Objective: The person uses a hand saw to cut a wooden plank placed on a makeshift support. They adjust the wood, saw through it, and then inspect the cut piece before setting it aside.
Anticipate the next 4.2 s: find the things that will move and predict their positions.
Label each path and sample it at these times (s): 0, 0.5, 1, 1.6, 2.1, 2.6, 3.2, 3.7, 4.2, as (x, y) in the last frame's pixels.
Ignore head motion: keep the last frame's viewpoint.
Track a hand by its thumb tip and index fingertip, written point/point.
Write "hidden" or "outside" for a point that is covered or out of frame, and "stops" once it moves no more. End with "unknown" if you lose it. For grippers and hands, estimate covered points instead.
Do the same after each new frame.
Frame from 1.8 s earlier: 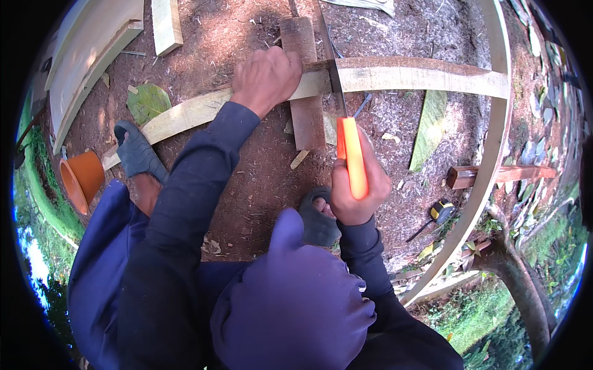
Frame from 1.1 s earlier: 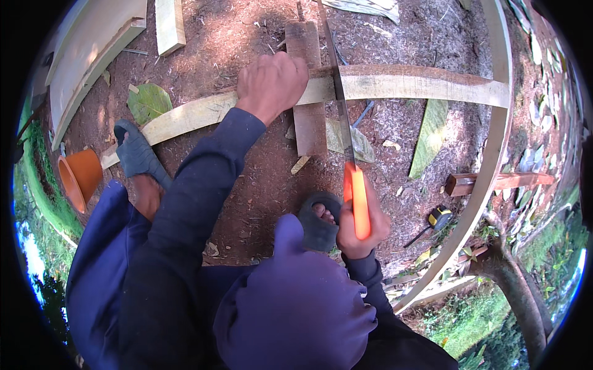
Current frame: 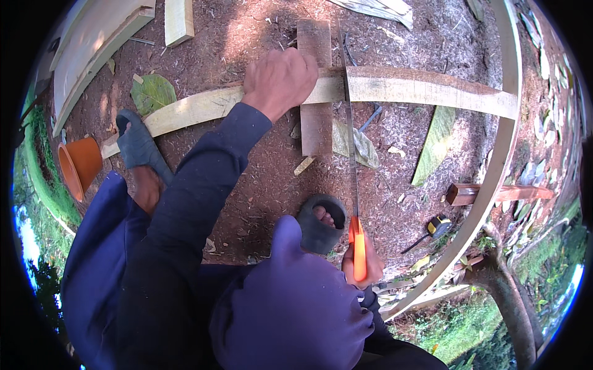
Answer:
hand saw with orange handle: (354, 185) (355, 178) (356, 134) (353, 146) (357, 191) (354, 178) (356, 111) (349, 163) (349, 191)
right hand: (352, 250)/(364, 225) (351, 247)/(368, 220) (353, 193)/(370, 162) (351, 208)/(367, 179) (355, 249)/(369, 224) (353, 239)/(368, 210) (353, 167)/(369, 131) (347, 222)/(362, 192) (343, 248)/(355, 223)

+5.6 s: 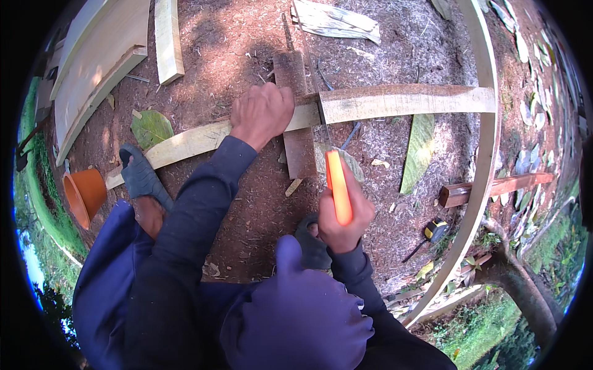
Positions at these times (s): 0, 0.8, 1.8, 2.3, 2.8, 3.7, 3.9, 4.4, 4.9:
hand saw with orange handle: (329, 143) (327, 169) (328, 153) (328, 138) (330, 136) (347, 215) (338, 176) (339, 179) (346, 211)
long pale wooden plank: (304, 112) (285, 112) (301, 111) (301, 108) (303, 107) (306, 111) (300, 104) stops
left hand: (281, 89)/(270, 105) (273, 85)/(257, 96) (279, 92)/(268, 105) (287, 95)/(266, 93) (291, 128)/(263, 102) (294, 118)/(260, 118) (287, 112)/(254, 119) (290, 106)/(252, 119) (288, 105)/(252, 119)
right hand: (329, 196)/(342, 157) (331, 234)/(344, 199) (333, 204)/(343, 168) (331, 185)/(345, 149) (331, 193)/(350, 154) (351, 283)/(365, 253) (344, 252)/(359, 213) (343, 246)/(358, 207) (353, 277)/(364, 245)

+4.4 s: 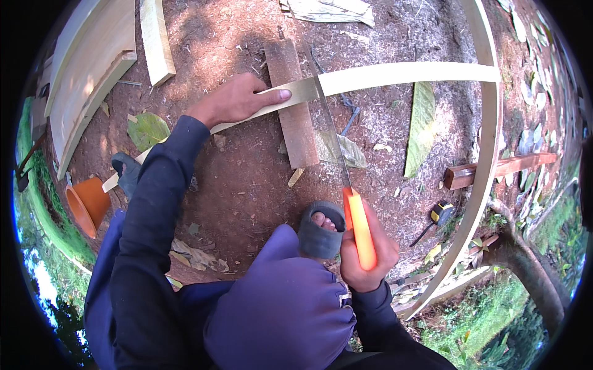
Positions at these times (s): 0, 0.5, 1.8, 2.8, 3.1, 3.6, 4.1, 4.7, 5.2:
hand saw with orange handle: (343, 168) (351, 200) (348, 176) (339, 167) (332, 119) (347, 171) (354, 202) (335, 103) (332, 151)
right hand: (350, 236)/(364, 196) (361, 267)/(371, 235) (349, 236)/(363, 198) (341, 229)/(356, 191) (337, 193)/(351, 153) (359, 224)/(365, 196) (363, 260)/(371, 237) (342, 178)/(351, 140) (336, 209)/(350, 172)

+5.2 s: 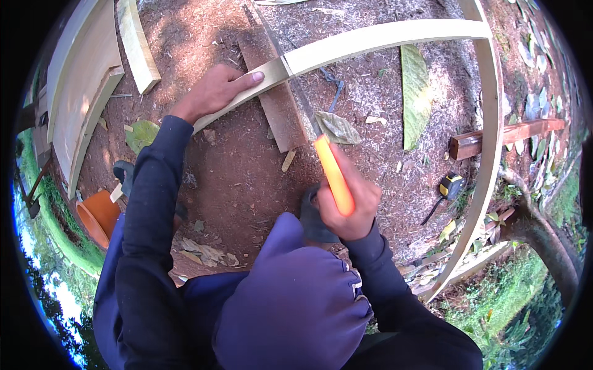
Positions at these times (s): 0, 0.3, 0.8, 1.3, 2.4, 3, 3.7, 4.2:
hand saw with orange handle: (316, 128) (302, 95) (311, 113) (336, 163) (303, 98) (343, 179) (324, 116) (343, 164)
long pale wooden plank: (271, 72) (272, 71) (275, 72) (276, 74) (272, 72) (280, 74) stops
left hand: (259, 78)/(229, 98) (262, 73)/(234, 98) (263, 77)/(235, 100) (263, 79)/(230, 102) (263, 76)/(234, 99) (266, 72)/(234, 95) (273, 78)/(240, 99) (272, 79)/(240, 101)
right hand: (329, 188)/(337, 147) (318, 174)/(329, 128) (322, 176)/(332, 133) (352, 222)/(358, 186) (317, 168)/(325, 124) (357, 234)/(363, 203) (339, 170)/(342, 132) (357, 215)/(360, 183)

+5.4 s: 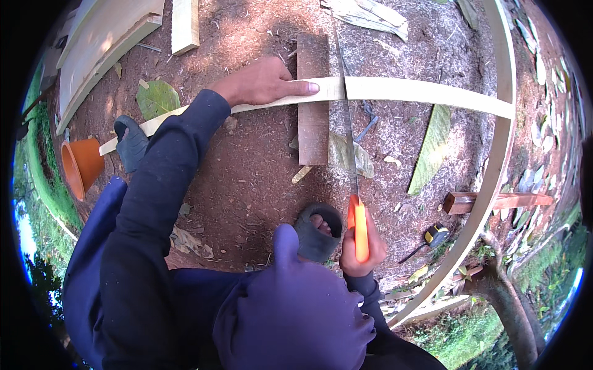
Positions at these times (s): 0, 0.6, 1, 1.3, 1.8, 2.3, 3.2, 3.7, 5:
hand saw with orange handle: (353, 176) (354, 147) (353, 168) (354, 181) (435, 181) (427, 160) (420, 161) (428, 203) (336, 144)
long pale wooden plank: (327, 89) (329, 85) (325, 83) (327, 88) (323, 83) (321, 85) (307, 85) (307, 82) (311, 79)
left hand: (313, 89)/(271, 98) (314, 87)/(270, 95) (311, 87)/(269, 97) (312, 89)/(269, 98) (307, 83)/(268, 93) (310, 86)/(276, 92) (291, 104)/(272, 87) (284, 101)/(281, 77) (308, 69)/(285, 81)
right hand: (353, 225)/(362, 196) (352, 210)/(367, 180) (354, 231)/(366, 203) (355, 229)/(367, 201) (384, 227)/(420, 218) (369, 172)/(392, 158) (347, 208)/(368, 194) (370, 250)/(388, 245) (343, 189)/(352, 163)

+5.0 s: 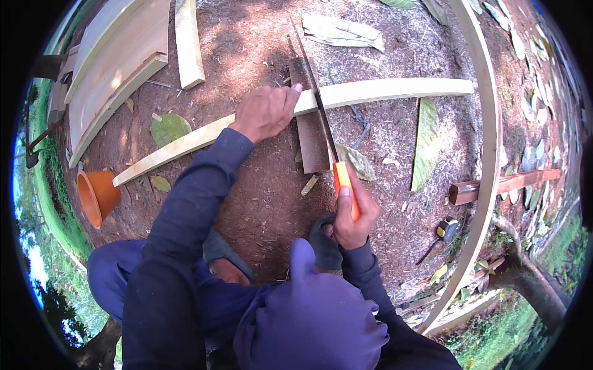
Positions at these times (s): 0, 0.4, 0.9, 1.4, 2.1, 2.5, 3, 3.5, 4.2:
hand saw with orange handle: (334, 151) (331, 149) (345, 187) (339, 163) (341, 173) (348, 194) (346, 187) (352, 177) (412, 192)
long pale wooden plank: (305, 101) (307, 99) (308, 104) (306, 100) (304, 100) (305, 101) (306, 102) (301, 89) (320, 80)
left hand: (301, 92)/(283, 105) (300, 92)/(282, 109) (300, 92)/(281, 112) (300, 91)/(281, 110) (298, 87)/(277, 110) (297, 88)/(278, 111) (298, 92)/(279, 111) (296, 77)/(277, 96) (377, 86)/(360, 56)
right hand: (346, 190)/(350, 165) (346, 197)/(349, 173) (356, 228)/(361, 204) (354, 218)/(357, 196) (357, 227)/(360, 206) (362, 242)/(364, 222) (361, 239)/(364, 220) (370, 230)/(373, 211) (367, 232)/(400, 219)

